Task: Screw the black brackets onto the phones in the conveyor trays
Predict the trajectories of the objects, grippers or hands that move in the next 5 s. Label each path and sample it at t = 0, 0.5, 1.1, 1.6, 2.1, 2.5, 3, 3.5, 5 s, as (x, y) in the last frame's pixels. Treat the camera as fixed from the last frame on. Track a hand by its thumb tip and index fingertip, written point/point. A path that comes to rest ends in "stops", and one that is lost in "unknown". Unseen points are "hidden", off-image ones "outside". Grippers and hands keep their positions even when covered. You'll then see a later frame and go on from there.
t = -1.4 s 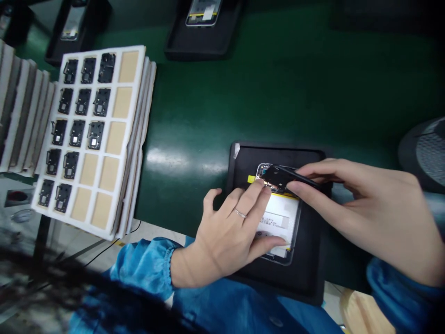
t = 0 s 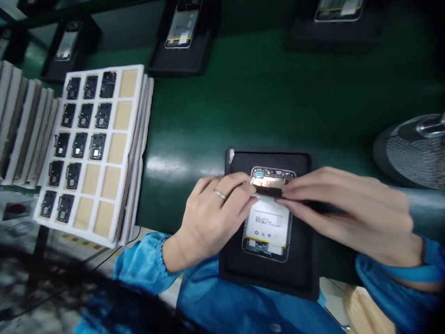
black plastic phone bracket: (268, 191) (276, 199) (273, 198) (268, 180) (265, 184) (265, 184) (266, 184) (267, 182) (268, 188)
left hand: (259, 200)/(259, 193) (253, 194)/(253, 204) (246, 191)/(255, 198) (263, 181)/(270, 162) (259, 188)/(276, 163) (258, 187)/(274, 162) (254, 184)/(272, 158) (255, 186)/(271, 157) (263, 184)/(271, 165)

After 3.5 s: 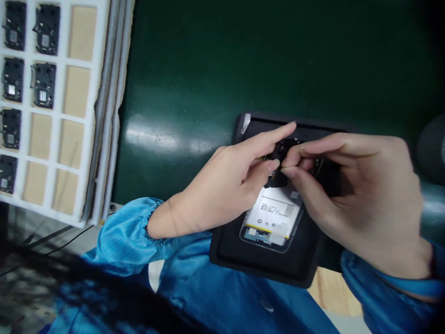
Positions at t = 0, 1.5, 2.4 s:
black plastic phone bracket: (284, 161) (293, 169) (296, 162)
left hand: (268, 165)/(298, 127) (290, 163)/(305, 137) (269, 165)/(292, 146)

